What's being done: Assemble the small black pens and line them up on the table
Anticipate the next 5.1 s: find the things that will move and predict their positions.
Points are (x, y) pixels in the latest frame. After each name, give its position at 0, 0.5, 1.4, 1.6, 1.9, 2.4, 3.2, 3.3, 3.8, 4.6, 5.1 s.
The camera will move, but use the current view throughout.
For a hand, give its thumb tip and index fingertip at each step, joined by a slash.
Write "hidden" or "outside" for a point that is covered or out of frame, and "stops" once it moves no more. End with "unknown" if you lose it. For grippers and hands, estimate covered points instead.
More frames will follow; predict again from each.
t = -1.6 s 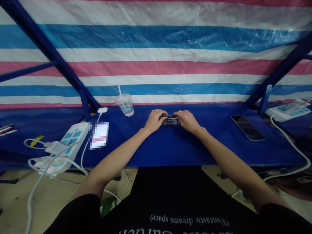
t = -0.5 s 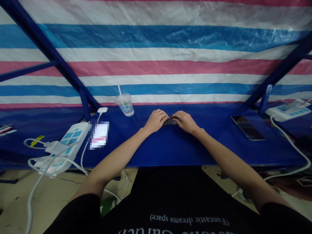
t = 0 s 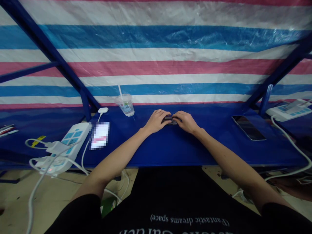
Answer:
left hand: (171, 119)/(171, 117) (170, 119)/(170, 119) (163, 113)/(165, 111) (164, 113)/(165, 112) (164, 113)/(165, 111) (164, 113)/(165, 112) (171, 121)/(171, 120) (170, 121)/(171, 120) (169, 116)/(168, 118) (168, 117)/(168, 119) (169, 118)/(169, 116)
right hand: (173, 119)/(170, 119) (173, 119)/(171, 119) (181, 112)/(177, 113) (180, 113)/(177, 113) (180, 113)/(177, 113) (180, 113)/(177, 113) (174, 120)/(172, 120) (173, 121)/(171, 121) (175, 119)/(174, 119) stops

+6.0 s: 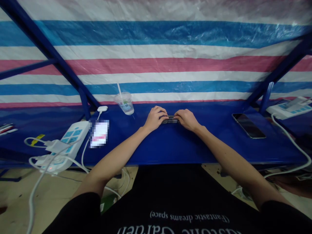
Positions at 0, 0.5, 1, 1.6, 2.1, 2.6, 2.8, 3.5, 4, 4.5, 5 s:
small black pen: (171, 116) (173, 110) (174, 110) (171, 110) (170, 113) (170, 116) (170, 116) hidden hidden hidden hidden
small black pen: hidden hidden hidden hidden hidden hidden hidden hidden hidden (171, 120) (178, 106)
left hand: (169, 116)/(168, 117) (165, 112)/(164, 111) (167, 114)/(167, 114) (163, 112)/(163, 110) (163, 113)/(164, 112) (163, 114)/(163, 116) (163, 114)/(163, 116) (164, 114)/(165, 116) (168, 120)/(171, 116) (165, 114)/(168, 113) (169, 123)/(170, 114)
right hand: (175, 116)/(175, 118) (187, 101)/(178, 107) (188, 99)/(182, 108) (181, 107)/(180, 108) (178, 112)/(178, 112) (179, 113)/(176, 113) (177, 113)/(176, 114) (172, 125)/(172, 124) (172, 124)/(172, 123) (173, 119)/(174, 120) (182, 108)/(182, 109)

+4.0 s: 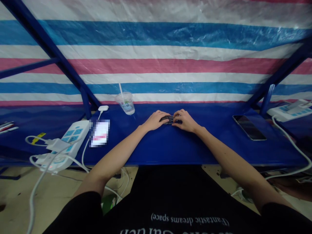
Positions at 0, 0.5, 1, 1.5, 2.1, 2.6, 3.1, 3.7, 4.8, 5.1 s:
small black pen: hidden (172, 121) (179, 106) (177, 108) (172, 115) hidden hidden hidden hidden hidden
left hand: (169, 120)/(172, 116) (166, 114)/(169, 113) (170, 123)/(171, 115) (170, 122)/(171, 115) (167, 116)/(167, 115) (169, 118)/(169, 117) (169, 117)/(169, 119) (169, 115)/(167, 121) (169, 116)/(168, 115) (169, 116)/(168, 118)
right hand: (173, 125)/(173, 124) (174, 120)/(175, 121) (183, 108)/(183, 109) (182, 110)/(182, 111) (177, 115)/(177, 116) (172, 120)/(171, 119) (173, 119)/(171, 121) (173, 119)/(171, 120) stops

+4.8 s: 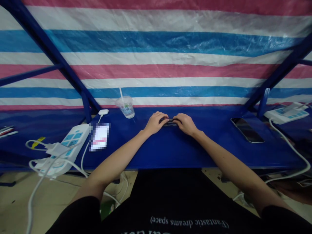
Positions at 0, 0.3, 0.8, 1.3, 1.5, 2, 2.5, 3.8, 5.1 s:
right hand: (174, 121)/(173, 121) (174, 121)/(172, 121) (174, 122)/(172, 122) (173, 121)/(171, 122) (174, 121)/(171, 122) (174, 121)/(171, 121) (174, 121)/(171, 122) (174, 121)/(172, 122) (179, 114)/(176, 115)

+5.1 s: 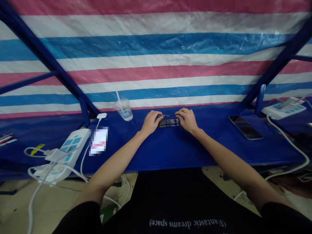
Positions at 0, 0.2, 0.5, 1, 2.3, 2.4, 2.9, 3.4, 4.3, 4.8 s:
left hand: (163, 117)/(163, 116) (162, 117)/(162, 115) (167, 120)/(166, 122) (168, 122)/(167, 121) (167, 121)/(166, 120) (167, 121)/(166, 122) (165, 119)/(165, 120) (163, 116)/(162, 117) (161, 118)/(161, 117) (161, 118)/(161, 120)
right hand: (177, 115)/(174, 116) (177, 115)/(174, 115) (173, 119)/(171, 120) (171, 121)/(170, 123) (173, 120)/(173, 120) (173, 120)/(173, 120) (171, 120)/(174, 120) (186, 103)/(177, 112) (176, 116)/(175, 116) (176, 118)/(173, 119)

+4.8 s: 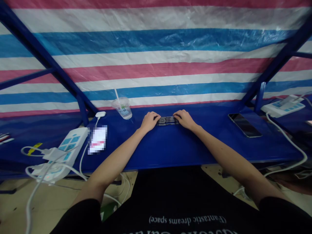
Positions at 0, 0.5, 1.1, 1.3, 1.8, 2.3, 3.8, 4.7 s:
left hand: (161, 116)/(160, 118) (160, 115)/(161, 116) (166, 118)/(165, 119) stops
right hand: (175, 116)/(173, 117) (170, 122)/(171, 122) (170, 124)/(170, 124) (171, 119)/(171, 120) (170, 120)/(168, 121) (170, 120)/(169, 121) (170, 120)/(169, 121) (172, 119)/(169, 119)

